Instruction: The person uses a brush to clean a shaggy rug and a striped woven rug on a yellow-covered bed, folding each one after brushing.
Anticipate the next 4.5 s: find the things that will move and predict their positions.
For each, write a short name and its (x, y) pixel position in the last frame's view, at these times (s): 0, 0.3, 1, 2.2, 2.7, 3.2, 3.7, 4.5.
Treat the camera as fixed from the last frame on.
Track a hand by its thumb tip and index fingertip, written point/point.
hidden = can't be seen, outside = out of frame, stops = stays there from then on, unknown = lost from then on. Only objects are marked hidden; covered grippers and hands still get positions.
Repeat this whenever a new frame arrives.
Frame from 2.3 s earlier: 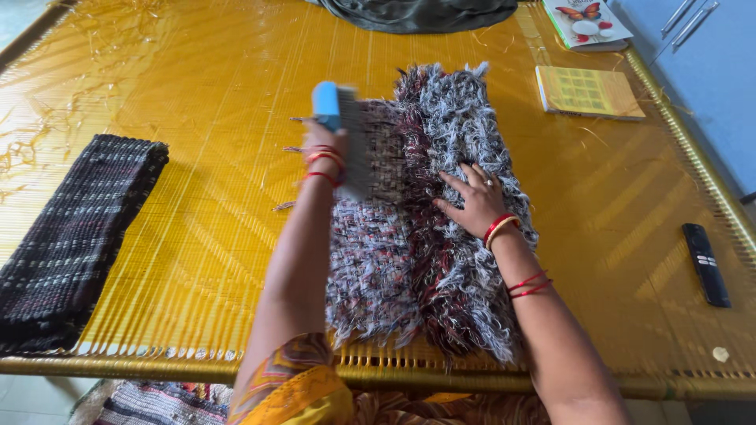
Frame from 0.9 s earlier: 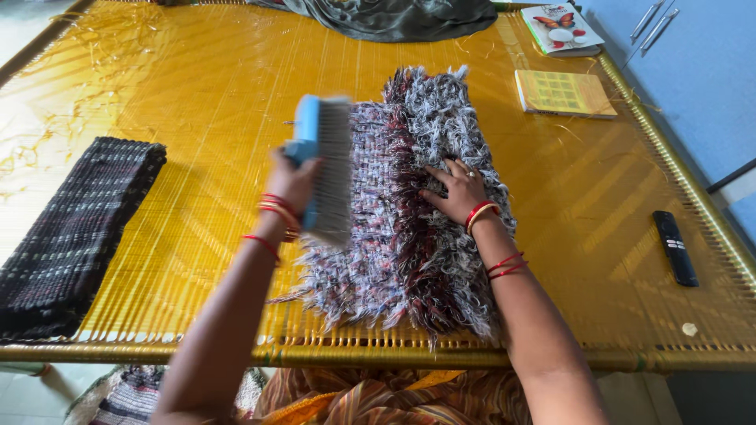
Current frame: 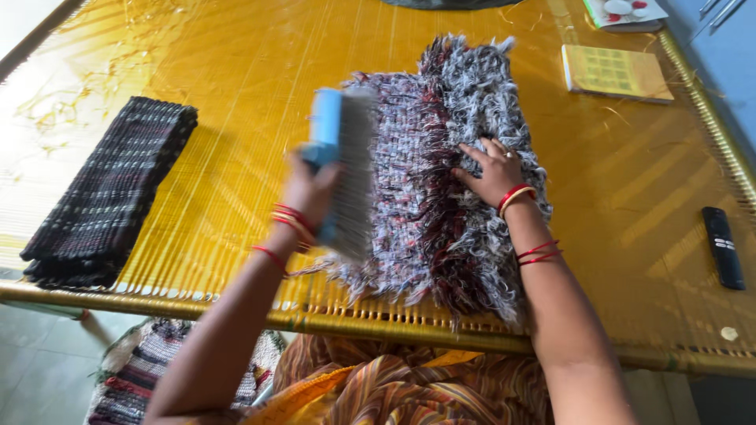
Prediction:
blue brush with gray bristles: (337, 171) (410, 229) (391, 179) (403, 174) (339, 115) (368, 151) (369, 114) (354, 88)
left hand: (335, 168)/(310, 155) (404, 229)/(376, 209) (387, 172)/(362, 161) (401, 168)/(375, 156) (337, 109)/(312, 101) (367, 145)/(340, 135) (368, 105)/(347, 106) (353, 78)/(325, 76)

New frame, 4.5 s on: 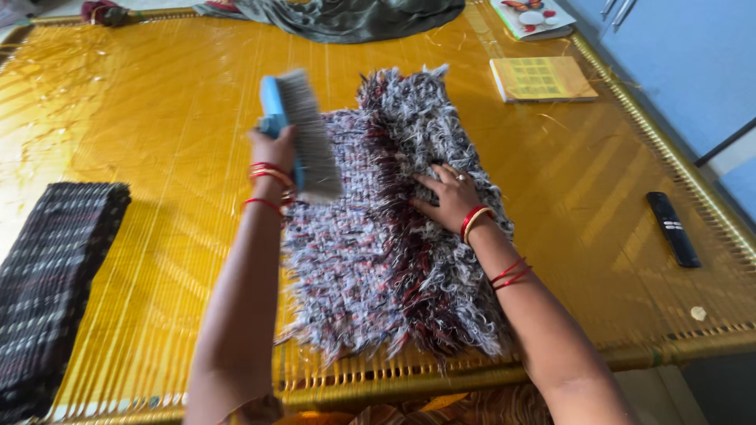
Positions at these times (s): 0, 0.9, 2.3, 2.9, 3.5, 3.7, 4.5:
blue brush with gray bristles: (297, 135) (225, 150) (360, 206) (311, 200) (231, 231) (280, 235) (214, 241)
left hand: (293, 125)/(264, 126) (228, 149)/(198, 151) (357, 199)/(330, 192) (305, 199)/(286, 198) (242, 230)/(202, 221) (275, 228)/(248, 220) (214, 236)/(171, 237)

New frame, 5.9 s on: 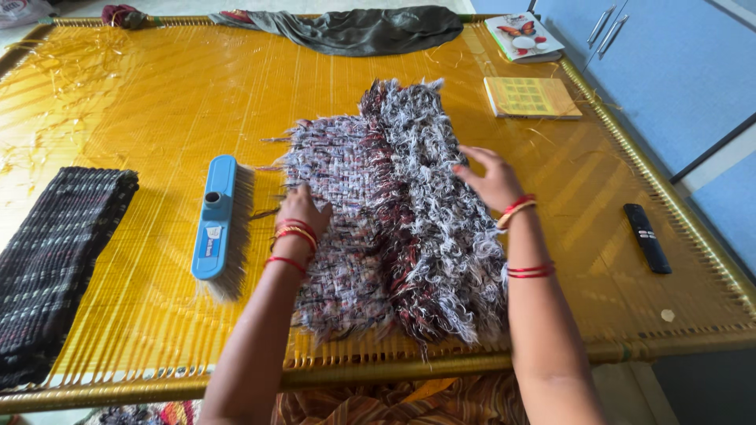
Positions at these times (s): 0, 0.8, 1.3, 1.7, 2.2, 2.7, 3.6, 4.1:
shaggy gray multicolored rug: (390, 218) (394, 215) (392, 215) (391, 215) (392, 216) (393, 216) (393, 213) (364, 218)
left hand: (331, 207)/(307, 194) (409, 245)/(387, 203) unknown
right hand: (452, 170)/(458, 147) (469, 187)/(472, 187) (467, 187)/(472, 190) (466, 187)/(473, 188) (465, 185)/(473, 192) (484, 163)/(489, 182) (456, 176)/(460, 163) (328, 188)/(349, 152)

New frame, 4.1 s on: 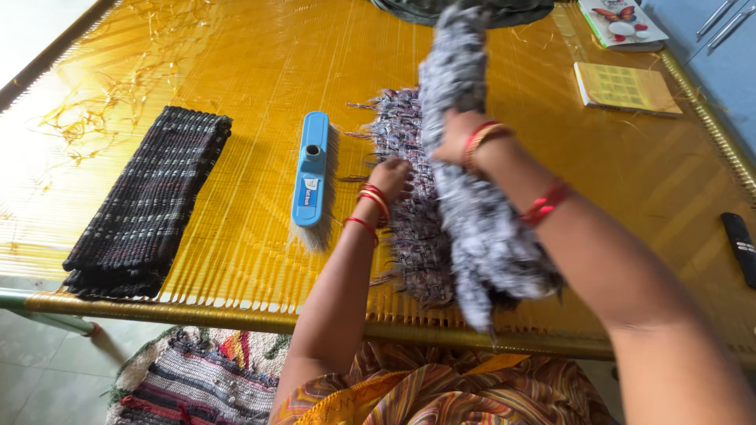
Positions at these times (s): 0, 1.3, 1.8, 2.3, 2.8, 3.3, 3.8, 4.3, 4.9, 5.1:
blue brush with gray bristles: (314, 172) (314, 172) (314, 172) (314, 172) (314, 172) (314, 172) (314, 172) (307, 172) (443, 112) (468, 165)
shaggy gray multicolored rug: (463, 189) (449, 183) (537, 169) (540, 177) (525, 177) (525, 188) (543, 183) stops
left hand: (407, 164)/(412, 167) (399, 156)/(382, 144) (485, 192)/(475, 151) (460, 227)/(443, 164) (459, 254)/(460, 175) (442, 237)/(437, 166) (332, 157)/(285, 137) (321, 185)/(295, 177) (422, 153)/(414, 113) (448, 185)/(475, 145)
right hand: (435, 155)/(457, 122) (466, 147)/(476, 159) (568, 195)/(562, 193) (561, 210)/(562, 225) (559, 141)/(573, 130) (577, 168)/(593, 159) (519, 162)/(539, 137) (476, 188)/(490, 163) (497, 168)/(546, 131) (495, 178)/(523, 132)

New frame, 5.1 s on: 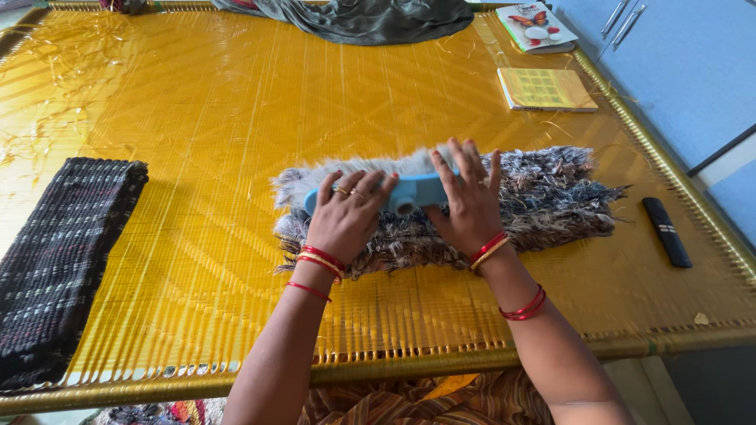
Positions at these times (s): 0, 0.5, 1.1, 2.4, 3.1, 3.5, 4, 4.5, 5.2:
blue brush with gray bristles: (396, 189) (403, 145) (483, 107) (566, 203) (531, 184) (501, 172) (493, 200) (373, 202) (589, 197)
left hand: (374, 214)/(391, 173) (355, 190)/(314, 140) (357, 207)/(331, 176) (365, 203)/(333, 177) (397, 217)/(370, 182) (367, 189)/(352, 173) (336, 197)/(325, 178) (314, 192)/(308, 173) (314, 183)/(307, 170)
right hand: (420, 201)/(436, 154) (435, 185)/(462, 164) (491, 154)/(502, 141) (572, 215)/(576, 183) (538, 193)/(546, 164) (517, 197)/(527, 162) (510, 217)/(513, 185) (400, 228)/(397, 191) (593, 216)/(609, 182)

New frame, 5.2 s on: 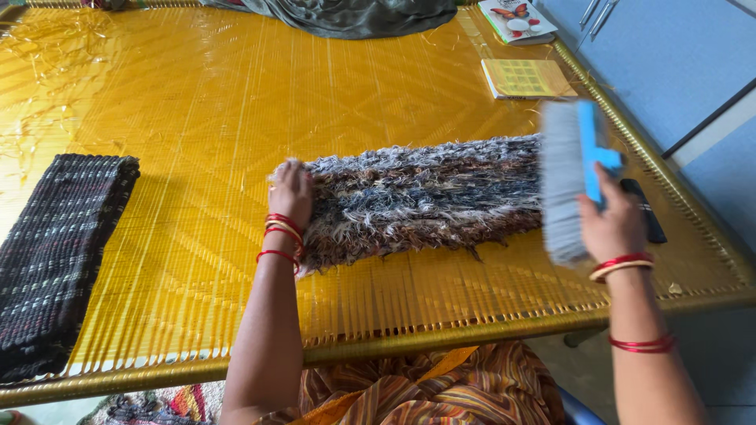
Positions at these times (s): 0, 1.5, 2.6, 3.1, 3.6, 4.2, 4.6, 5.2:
blue brush with gray bristles: (576, 177) (559, 166) (569, 160) (434, 192) (570, 166) (484, 194) (594, 188) (544, 183)
left hand: (306, 174)/(298, 161) (357, 197)/(330, 166) (354, 194)/(328, 165) (352, 195)/(328, 166) (351, 194)/(327, 165) (351, 196)/(328, 167) (357, 197)/(334, 159) (393, 262)/(392, 189)
right hand: (581, 195)/(595, 162) (569, 176)/(577, 153) (575, 182)/(590, 149) (453, 208)/(449, 176) (575, 188)/(586, 153) (502, 211)/(505, 180) (596, 207)/(612, 173) (551, 203)/(565, 173)

